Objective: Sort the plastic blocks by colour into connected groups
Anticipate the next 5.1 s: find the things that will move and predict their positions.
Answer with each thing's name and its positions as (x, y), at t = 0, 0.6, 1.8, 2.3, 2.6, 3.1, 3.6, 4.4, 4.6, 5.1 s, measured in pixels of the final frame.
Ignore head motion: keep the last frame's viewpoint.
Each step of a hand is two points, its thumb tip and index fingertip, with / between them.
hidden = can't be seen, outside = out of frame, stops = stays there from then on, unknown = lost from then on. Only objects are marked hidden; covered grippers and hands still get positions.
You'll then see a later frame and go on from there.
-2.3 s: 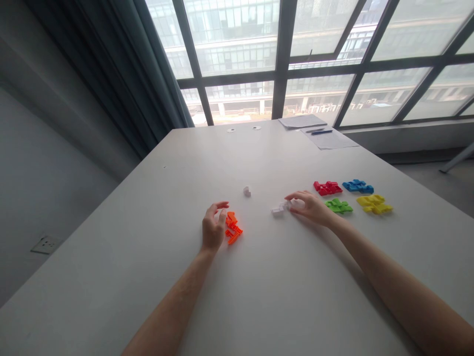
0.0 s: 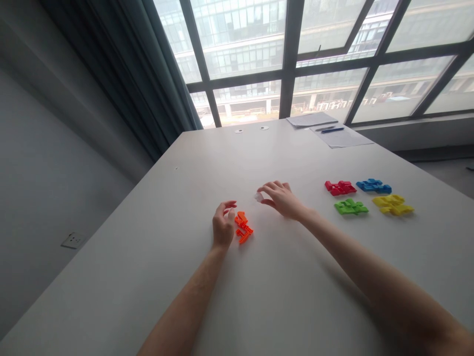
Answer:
white plastic block: (259, 196) (292, 232) (290, 217) (290, 215) (289, 216) (290, 216) (291, 218) (352, 238) (357, 239) (350, 238)
white plastic block: hidden (298, 208) hidden hidden hidden hidden hidden (357, 235) (367, 235) hidden
white plastic block: (289, 211) (289, 211) (289, 211) (289, 211) (288, 211) (288, 212) (289, 214) (347, 231) (349, 233) (345, 231)
right hand: (263, 200)/(259, 195) (299, 235)/(287, 223) (297, 220)/(290, 213) (291, 220)/(289, 207) (291, 220)/(290, 208) (290, 221)/(288, 206) (294, 222)/(285, 213) (360, 244)/(348, 225) (372, 243)/(363, 224) (356, 241)/(343, 226)

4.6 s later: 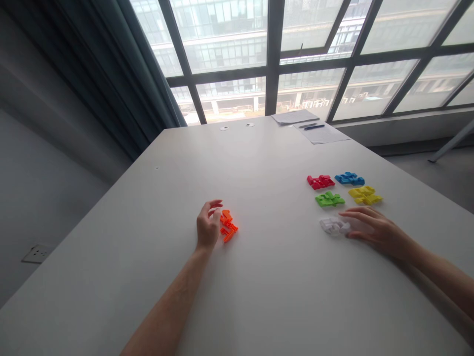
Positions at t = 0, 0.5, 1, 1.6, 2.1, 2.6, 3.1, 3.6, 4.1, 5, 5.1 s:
white plastic block: (334, 229) (327, 229) (336, 218) stops
white plastic block: (342, 225) hidden hidden (346, 215) stops
white plastic block: (327, 224) (322, 223) (332, 213) stops
orange plastic block: (226, 220) (226, 220) (226, 220) (226, 220) (226, 220) (226, 220) (226, 220) (226, 220) (224, 220) (250, 217) (260, 223)
left hand: (217, 210)/(221, 203) (217, 211)/(222, 203) (217, 211)/(222, 203) (217, 211)/(221, 203) (217, 211)/(222, 203) (218, 211)/(222, 203) (223, 215)/(224, 209) (219, 234)/(221, 217) (221, 225)/(222, 216) (251, 221)/(250, 222) (259, 227)/(258, 227)
right hand: (347, 233)/(339, 215) (333, 232)/(321, 218) (341, 222)/(330, 211) (348, 217)/(344, 205) (352, 219)/(349, 209) (325, 231)/(317, 225) (267, 226)/(257, 222) (271, 222)/(261, 220) (270, 222)/(260, 220) (267, 222)/(262, 216) (266, 225)/(262, 216)

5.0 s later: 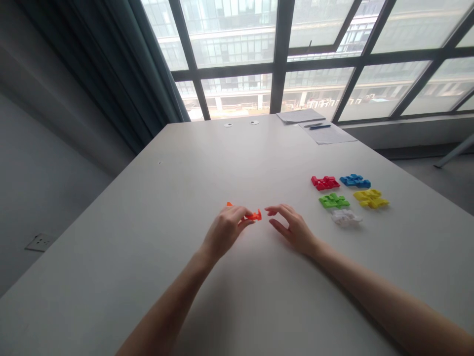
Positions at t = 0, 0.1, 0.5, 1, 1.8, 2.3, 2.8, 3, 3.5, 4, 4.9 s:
orange plastic block: (254, 216) (264, 222) (265, 221) (280, 203) stops
orange plastic block: (230, 205) (230, 205) (230, 205) (230, 206) (239, 206) (262, 225) (280, 203) (277, 207) (278, 209) (276, 195) (277, 202)
left hand: (254, 220)/(253, 221) (262, 226)/(261, 225) (259, 224)/(260, 221) (230, 210)/(231, 202) (238, 209)/(235, 195) (259, 227)/(257, 209) (239, 210)/(241, 199) (230, 208)/(232, 201) (228, 210)/(231, 203) stops
right hand: (271, 221)/(266, 215) (270, 224)/(266, 215) (269, 222)/(268, 218) (283, 207)/(283, 202) (279, 207)/(280, 197) (268, 230)/(264, 222) (285, 204)/(282, 201) (284, 205)/(282, 203) (284, 208)/(281, 206) (280, 194)/(279, 194) (280, 208)/(278, 197)

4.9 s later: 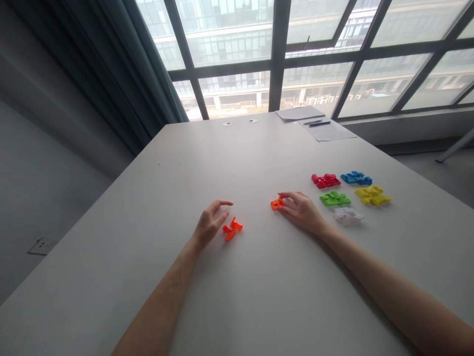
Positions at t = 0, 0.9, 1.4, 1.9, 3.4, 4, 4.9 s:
orange plastic block: (230, 233) (230, 233) (229, 234) (229, 232) (283, 195) (292, 200) (289, 199)
left hand: (227, 212)/(233, 206) (232, 222)/(236, 217) (232, 223)/(235, 215) (227, 230)/(225, 229) (241, 213)/(246, 213) (226, 206)/(231, 203) (230, 206)/(236, 206)
right hand: (280, 207)/(278, 196) (270, 223)/(262, 219) (268, 227)/(259, 226) (268, 226)/(261, 226) (287, 202)/(286, 194) (294, 204)/(295, 200) (292, 202)/(288, 192)

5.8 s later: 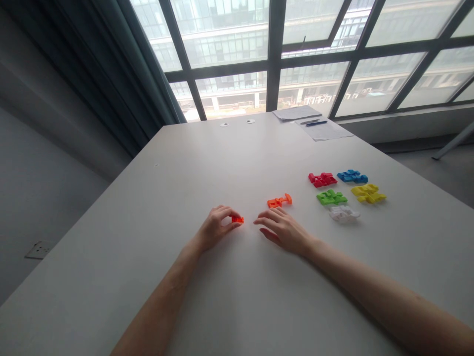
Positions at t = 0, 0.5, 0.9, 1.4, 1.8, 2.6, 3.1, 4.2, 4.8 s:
orange plastic block: (238, 220) (258, 225) (260, 219) (263, 224) (263, 222) (264, 226) (265, 226) (265, 227) (293, 205)
left hand: (242, 222)/(240, 222) (258, 222)/(256, 218) (258, 227)/(254, 217) (257, 226)/(255, 223) (258, 226)/(255, 226) (245, 215)/(247, 215) (246, 215)/(247, 215) (248, 217)/(251, 218) (248, 218)/(250, 218)
right hand: (262, 230)/(255, 225) (263, 228)/(261, 224) (264, 222)/(265, 221) (263, 223)/(263, 221) (265, 221)/(265, 218) (268, 221)/(267, 218) (269, 227)/(268, 222) (270, 226)/(270, 224) (299, 205)/(300, 205)

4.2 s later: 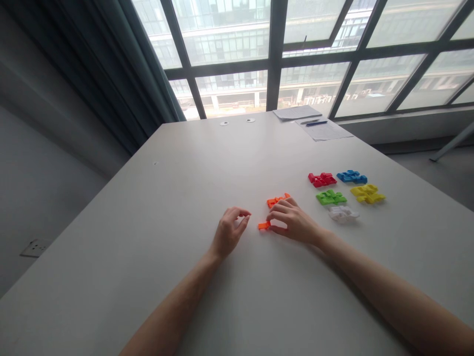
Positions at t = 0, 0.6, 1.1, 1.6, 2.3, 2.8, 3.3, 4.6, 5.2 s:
orange plastic block: (264, 226) (293, 205) (289, 207) (287, 207) (288, 205) (286, 205) (286, 206) (289, 199) (289, 205)
right hand: (270, 226)/(270, 224) (298, 204)/(300, 205) (294, 206)/(295, 207) (292, 210)/(296, 209) (292, 210)/(299, 209) (292, 209)/(296, 208) (292, 207)/(294, 207) (294, 200)/(294, 199) (290, 210)/(294, 207)

